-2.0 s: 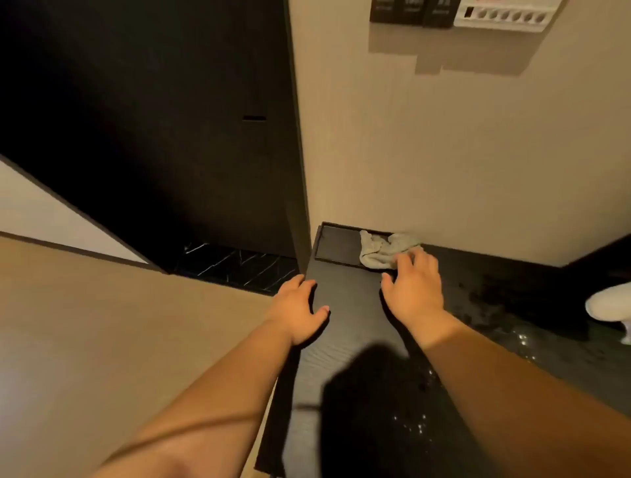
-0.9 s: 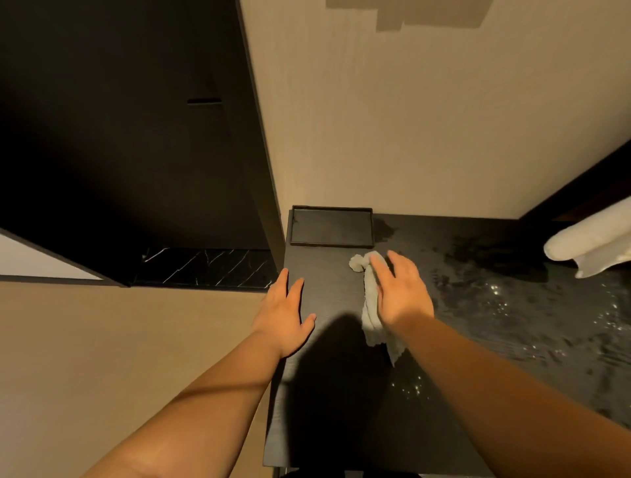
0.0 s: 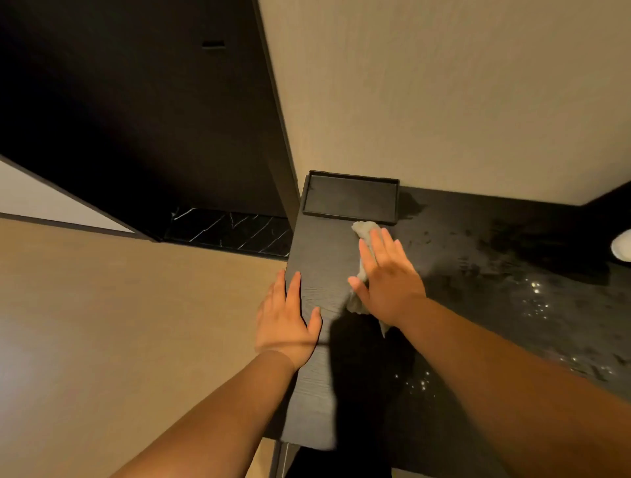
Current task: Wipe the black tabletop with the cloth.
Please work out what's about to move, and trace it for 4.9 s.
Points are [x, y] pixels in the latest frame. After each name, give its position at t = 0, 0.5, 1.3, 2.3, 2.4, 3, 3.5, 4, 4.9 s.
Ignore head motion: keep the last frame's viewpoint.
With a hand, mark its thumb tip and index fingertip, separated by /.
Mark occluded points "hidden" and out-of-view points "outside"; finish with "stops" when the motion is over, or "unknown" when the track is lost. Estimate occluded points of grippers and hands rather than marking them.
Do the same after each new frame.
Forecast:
gray cloth: [366, 272] [354, 278] [331, 266] [311, 261] [313, 264] [314, 275] [318, 280] [313, 279] [310, 314]
left hand: [317, 306]/[294, 273] [316, 309]/[293, 273] [316, 308]/[286, 273] [316, 307]/[278, 269] [317, 307]/[277, 269] [315, 308]/[278, 270] [316, 309]/[282, 269] [318, 310]/[281, 271] [294, 360]/[269, 318]
right hand: [350, 279]/[362, 242] [343, 287]/[355, 249] [322, 271]/[334, 231] [305, 266]/[311, 228] [308, 270]/[312, 232] [318, 285]/[305, 252] [321, 286]/[306, 259] [315, 280]/[301, 257] [314, 316]/[299, 288]

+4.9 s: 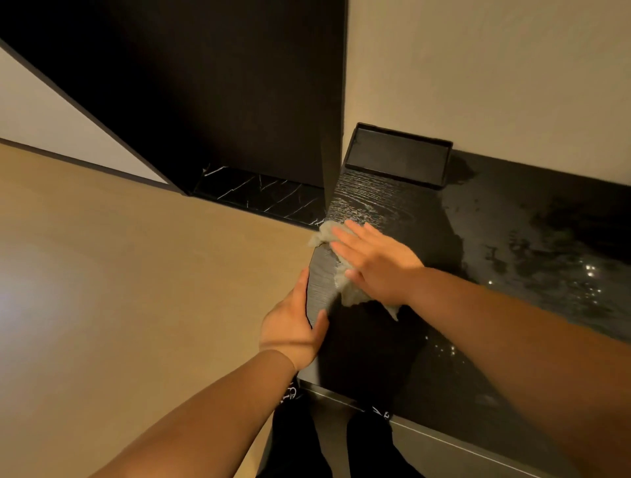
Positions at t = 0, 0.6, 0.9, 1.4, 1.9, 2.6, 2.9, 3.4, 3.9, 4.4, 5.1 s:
gray cloth: [344, 267] [346, 249] [340, 273] [369, 279] [390, 298] [368, 322] [354, 336] [339, 322] [302, 334] [281, 339] [301, 331]
left hand: [324, 308]/[303, 264] [323, 307]/[306, 270] [323, 307]/[308, 273] [323, 307]/[309, 275] [329, 316]/[314, 270] [327, 312]/[316, 267] [325, 306]/[315, 266] [314, 304]/[309, 267] [268, 318]/[270, 293] [267, 332]/[268, 312] [282, 334]/[283, 314]
right hand: [349, 268]/[336, 240] [346, 241]/[343, 212] [343, 271]/[328, 245] [373, 286]/[370, 254] [387, 303]/[402, 272] [360, 334]/[382, 299] [353, 348]/[364, 311] [336, 333]/[350, 297] [300, 351]/[305, 310] [280, 362]/[286, 324] [298, 343]/[316, 299]

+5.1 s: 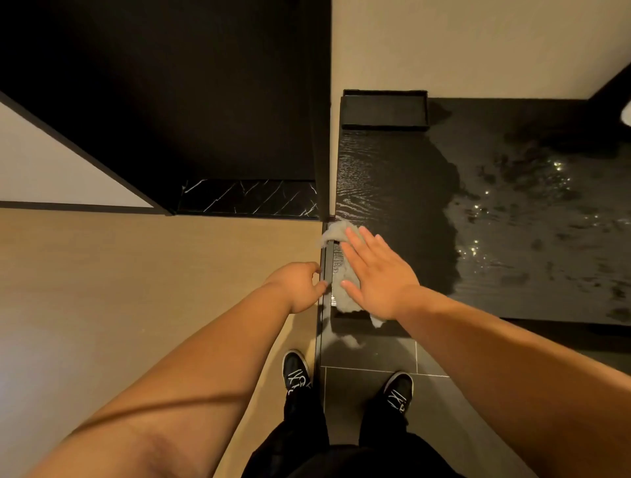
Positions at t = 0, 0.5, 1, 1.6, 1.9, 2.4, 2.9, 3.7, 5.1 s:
gray cloth: [344, 269] [347, 256] [420, 256] [436, 255] [447, 266] [442, 268] [458, 268] [465, 268] [452, 234]
left hand: [325, 281]/[318, 268] [327, 272]/[320, 269] [360, 271]/[337, 233] [381, 256]/[346, 228] [387, 257]/[355, 228] [386, 258]/[356, 229] [387, 256]/[358, 229] [385, 257]/[359, 228] [407, 228]/[386, 199]
right hand: [346, 278]/[349, 241] [339, 262]/[353, 224] [412, 266]/[428, 234] [429, 272]/[445, 241] [443, 285]/[450, 247] [441, 290]/[445, 252] [458, 292]/[460, 250] [464, 290]/[470, 251] [451, 248]/[457, 214]

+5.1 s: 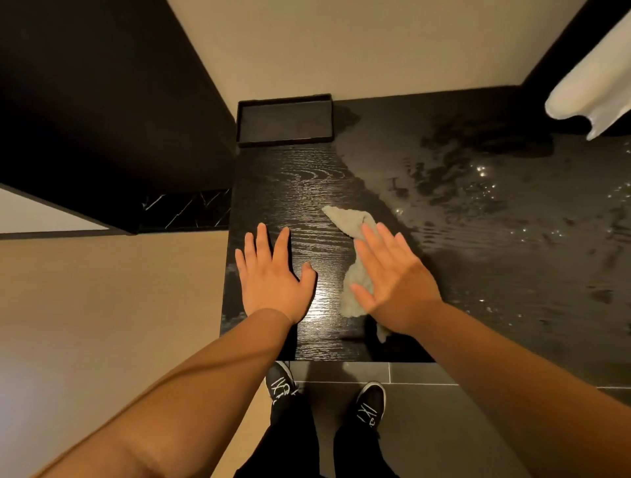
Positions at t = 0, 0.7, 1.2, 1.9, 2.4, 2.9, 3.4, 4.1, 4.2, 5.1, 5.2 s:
gray cloth: [357, 264] [377, 225] [355, 268] [359, 195] [362, 177] [345, 171] [349, 177] [350, 148] [348, 142] [355, 158] [349, 147]
left hand: [305, 261]/[282, 228] [305, 261]/[282, 228] [305, 263]/[282, 230] [307, 207]/[302, 175] [306, 209]/[303, 174] [307, 206]/[302, 171] [321, 181]/[301, 156] [325, 171]/[302, 153] stops
right hand: [355, 281]/[363, 239] [370, 239]/[385, 201] [352, 288]/[356, 244] [350, 210]/[372, 173] [350, 191]/[374, 153] [338, 184]/[352, 145] [348, 190]/[346, 150] [348, 156]/[349, 126] [345, 146]/[344, 119] [351, 168]/[350, 135] [345, 156]/[346, 126]

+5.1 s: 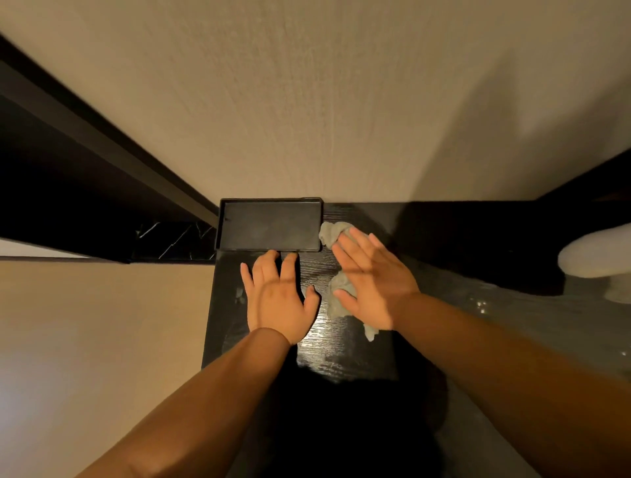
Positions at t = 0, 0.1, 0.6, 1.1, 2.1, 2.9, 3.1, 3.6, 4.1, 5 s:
gray cloth: [344, 275] [338, 260] [343, 249] [373, 251] [404, 289] [389, 248] [435, 246] [470, 245] [489, 245] [516, 285]
left hand: [311, 287]/[291, 258] [311, 286]/[292, 257] [311, 286]/[290, 258] [311, 286]/[291, 258] [308, 287]/[294, 264] [371, 279]/[351, 245] stops
right hand: [339, 289]/[341, 245] [333, 273]/[338, 231] [338, 253]/[347, 210] [363, 259]/[384, 218] [391, 314]/[411, 262] [388, 259]/[393, 218] [433, 250]/[450, 213] [462, 244]/[491, 211] [474, 246]/[515, 215] [509, 289]/[554, 260]

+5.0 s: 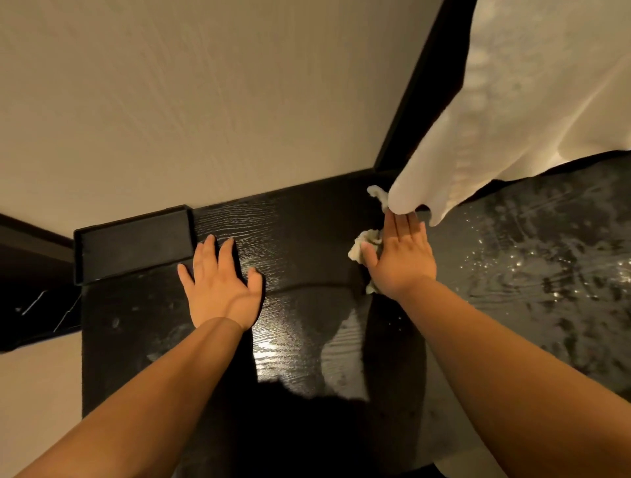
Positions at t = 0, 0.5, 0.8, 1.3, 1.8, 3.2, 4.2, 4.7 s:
gray cloth: [374, 237] [385, 251] [331, 294] [319, 300] [343, 307] [375, 346] [401, 396] [390, 420]
left hand: [250, 268]/[226, 240] [253, 266]/[229, 241] [251, 268]/[227, 241] [250, 268]/[227, 241] [251, 270]/[228, 242] [281, 388]/[256, 349] [289, 407]/[261, 368] [290, 407]/[262, 368]
right hand: [367, 241]/[395, 208] [380, 255]/[403, 227] [325, 309]/[339, 264] [314, 319]/[329, 271] [341, 323]/[358, 277] [372, 361]/[383, 315] [399, 415]/[412, 359] [394, 451]/[394, 387]

